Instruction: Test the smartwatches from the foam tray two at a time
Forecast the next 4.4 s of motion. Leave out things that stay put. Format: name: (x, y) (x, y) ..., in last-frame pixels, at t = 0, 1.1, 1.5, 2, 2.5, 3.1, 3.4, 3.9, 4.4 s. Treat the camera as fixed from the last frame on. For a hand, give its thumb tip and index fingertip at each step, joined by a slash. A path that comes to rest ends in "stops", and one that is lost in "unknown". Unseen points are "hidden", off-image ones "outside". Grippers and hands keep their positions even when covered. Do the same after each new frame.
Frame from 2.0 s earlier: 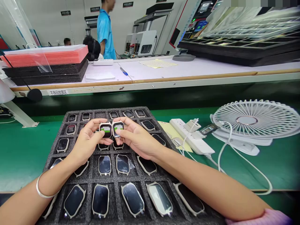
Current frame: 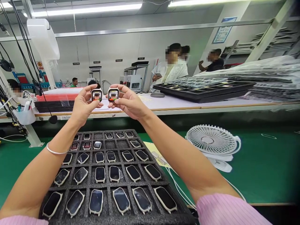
silver-cased smartwatch: (97, 96) (98, 137) (98, 139) (100, 140) stops
silver-cased smartwatch: (113, 94) (107, 139) (108, 140) (110, 141) stops
left hand: (103, 103)/(96, 86) (102, 141)/(98, 131) (102, 141)/(99, 135) (102, 141)/(100, 136) (102, 143)/(100, 136) (102, 145)/(100, 138) stops
right hand: (114, 102)/(111, 88) (108, 145)/(104, 134) (108, 142)/(105, 137) (108, 142)/(107, 137) (110, 146)/(107, 137) (112, 145)/(109, 138) (111, 147)/(107, 137) stops

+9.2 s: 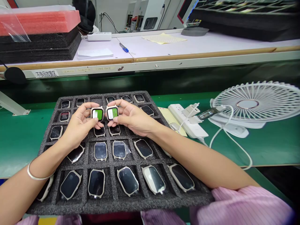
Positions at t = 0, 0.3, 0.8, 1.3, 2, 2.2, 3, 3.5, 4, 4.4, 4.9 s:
silver-cased smartwatch: (97, 114) (98, 114) (97, 115) (98, 117) (98, 113) (99, 113) (98, 114) (95, 114) (109, 112) (112, 111) (113, 112)
silver-cased smartwatch: (112, 113) (113, 113) (114, 113) (116, 114) (116, 112) (116, 111) (115, 110) (114, 111) (131, 99) (129, 112) (130, 111)
left hand: (102, 118)/(98, 107) (102, 122)/(98, 107) (103, 119)/(98, 108) (100, 114)/(98, 110) (102, 122)/(97, 105) (103, 123)/(99, 105) (99, 118)/(99, 106) (104, 121)/(96, 107) (114, 119)/(109, 107) (115, 114)/(111, 105) (61, 135)/(51, 134)
right hand: (112, 121)/(109, 106) (112, 122)/(110, 107) (111, 120)/(112, 107) (111, 113)/(112, 108) (114, 122)/(113, 106) (112, 118)/(113, 106) (115, 118)/(112, 104) (118, 115)/(111, 104) (128, 107)/(127, 94) (133, 109)/(129, 98) (141, 110)/(143, 109)

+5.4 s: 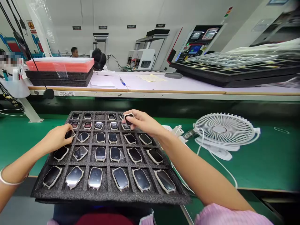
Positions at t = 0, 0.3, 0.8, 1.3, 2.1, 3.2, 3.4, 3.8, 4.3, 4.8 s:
silver-cased smartwatch: (69, 134) (87, 111) (97, 125) (95, 125) (96, 125) (96, 125) (96, 125) (96, 125) stops
silver-cased smartwatch: (129, 119) (105, 118) (106, 125) (106, 124) (107, 124) (107, 125) (107, 125) (107, 124) (107, 125) (111, 123)
left hand: (72, 135)/(71, 131) (93, 116)/(89, 108) (102, 127)/(101, 123) (102, 126)/(98, 120) (101, 128)/(99, 121) (102, 128)/(99, 122) (102, 128)/(100, 122) (102, 128)/(99, 122) (102, 127)/(100, 122) (99, 120)/(98, 117)
right hand: (126, 117)/(123, 116) (105, 119)/(102, 115) (107, 126)/(102, 121) (108, 126)/(102, 120) (108, 126)/(104, 119) (109, 127)/(103, 120) (109, 126)/(104, 120) (109, 126)/(103, 120) (109, 127)/(103, 121) (110, 122)/(108, 117)

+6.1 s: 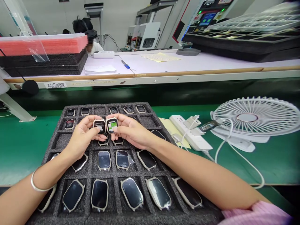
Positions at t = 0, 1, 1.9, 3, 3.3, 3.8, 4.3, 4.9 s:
silver-cased smartwatch: (99, 127) (101, 128) (99, 127) (97, 121) (97, 123) (100, 125) stops
silver-cased smartwatch: (112, 125) (114, 126) (112, 125) (116, 122) (117, 121) (117, 123) stops
left hand: (104, 128)/(101, 120) (101, 128)/(102, 121) (103, 126)/(101, 120) (107, 127)/(99, 110) (107, 127)/(97, 112) (99, 118)/(100, 115) (99, 117)/(101, 118) (97, 116)/(102, 116)

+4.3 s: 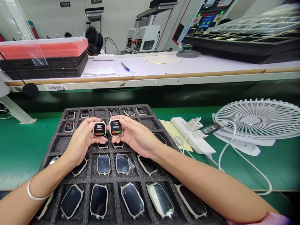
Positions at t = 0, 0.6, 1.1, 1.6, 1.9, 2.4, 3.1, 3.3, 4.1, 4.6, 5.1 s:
silver-cased smartwatch: (99, 129) (100, 128) (100, 128) (100, 127) (100, 127) (100, 127) (100, 128) (102, 129) (99, 124) (88, 17) hidden
silver-cased smartwatch: (115, 127) (115, 127) (114, 126) (114, 126) (114, 126) (113, 126) (114, 126) (115, 127) (113, 122) (125, 25) hidden
left hand: (98, 121)/(100, 121) (96, 119)/(101, 119) (96, 122)/(101, 119) (102, 137)/(100, 118) (101, 137)/(100, 118) (104, 135)/(100, 118) (104, 134)/(101, 119) (103, 132)/(102, 119) (99, 126)/(100, 113) (97, 42)/outside unknown
right hand: (116, 119)/(111, 119) (116, 118)/(112, 119) (116, 119)/(111, 119) (117, 136)/(110, 119) (117, 136)/(110, 119) (116, 135)/(110, 119) (114, 135)/(110, 119) (113, 133)/(111, 120) (112, 118)/(109, 115) outside unknown

